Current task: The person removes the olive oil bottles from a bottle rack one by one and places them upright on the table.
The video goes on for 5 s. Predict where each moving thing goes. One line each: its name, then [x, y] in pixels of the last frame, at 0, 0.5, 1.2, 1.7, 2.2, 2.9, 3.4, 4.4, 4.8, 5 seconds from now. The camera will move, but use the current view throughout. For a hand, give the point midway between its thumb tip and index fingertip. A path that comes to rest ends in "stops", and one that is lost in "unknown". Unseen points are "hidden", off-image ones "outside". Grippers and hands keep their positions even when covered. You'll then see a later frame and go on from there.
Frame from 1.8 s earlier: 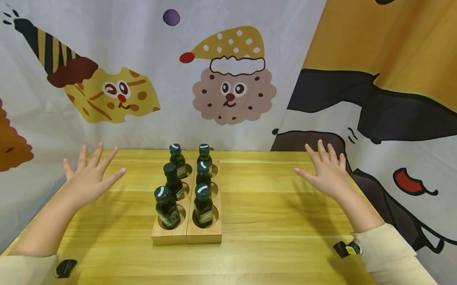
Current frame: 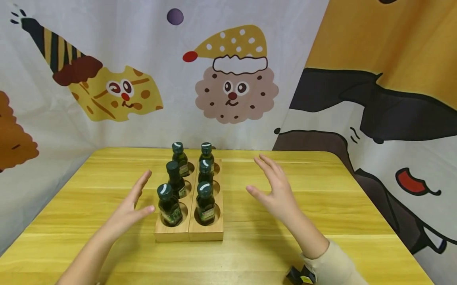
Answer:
small green olive oil bottle: [206, 203] [206, 203] [206, 203] [206, 203] [206, 204] [208, 199] [213, 193] [236, 166] [239, 157] [240, 153]
left hand: [153, 188] [160, 198] [162, 210] [162, 213] [162, 213] unknown
right hand: [251, 173] [232, 180] [212, 187] [204, 190] [203, 189] [208, 186] [213, 178] [239, 148] [242, 138] [243, 135]

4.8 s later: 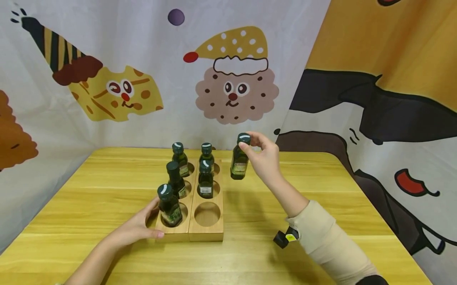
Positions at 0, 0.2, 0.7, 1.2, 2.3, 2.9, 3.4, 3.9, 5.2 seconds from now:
small green olive oil bottle: [240, 158] [241, 154] [242, 148] [242, 150] [240, 164] stops
right hand: [243, 139] [244, 135] [245, 130] [245, 132] [242, 149] [242, 150] [243, 143] [224, 151] [203, 164]

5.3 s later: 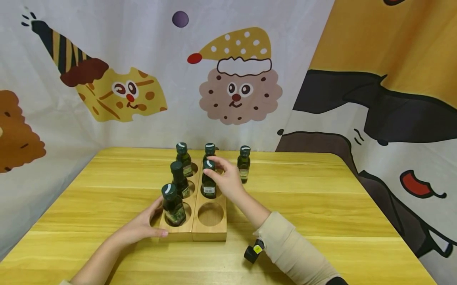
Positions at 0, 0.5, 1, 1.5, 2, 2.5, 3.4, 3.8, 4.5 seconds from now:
small green olive oil bottle: [208, 180] [211, 178] [216, 172] [228, 170] [245, 169] [259, 167] [266, 157] [266, 158] [264, 165]
right hand: [206, 164] [208, 162] [215, 154] [228, 151] [245, 151] [261, 148] [269, 139] [269, 140] [266, 148]

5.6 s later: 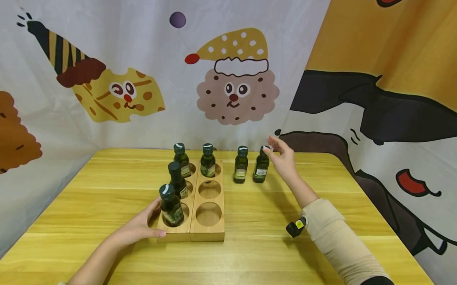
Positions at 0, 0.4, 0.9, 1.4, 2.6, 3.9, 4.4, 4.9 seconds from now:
small green olive oil bottle: [208, 161] [208, 161] [208, 161] [208, 161] [208, 161] [211, 156] [215, 155] [229, 156]
right hand: [268, 142] [261, 134] [232, 133] [213, 139] [206, 146] [210, 138] [215, 136] [230, 135]

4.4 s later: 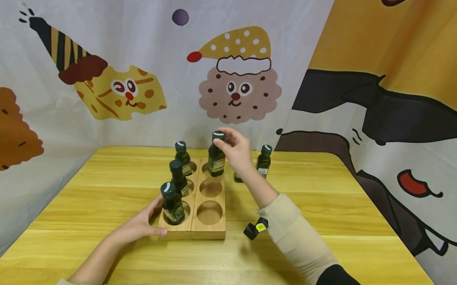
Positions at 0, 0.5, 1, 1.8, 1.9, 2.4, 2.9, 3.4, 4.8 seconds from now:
small green olive oil bottle: [216, 154] [231, 155] [253, 154] [283, 156] [284, 156] [291, 154] [292, 154] [287, 160] [284, 166]
right hand: [217, 135] [232, 134] [258, 132] [290, 136] [292, 135] [299, 134] [298, 136] [294, 142] [291, 149]

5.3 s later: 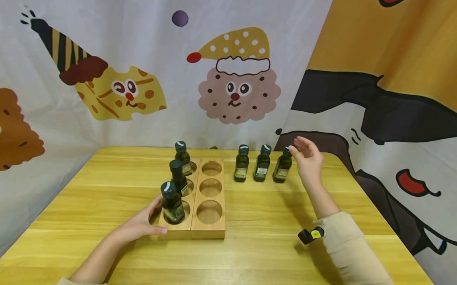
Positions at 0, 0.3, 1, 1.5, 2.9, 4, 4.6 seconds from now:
small green olive oil bottle: [172, 203] [172, 203] [172, 203] [172, 203] [172, 203] [183, 186] [204, 171]
right hand: [296, 142] [282, 144] [227, 166] [193, 184] [165, 189] [180, 168] [204, 150]

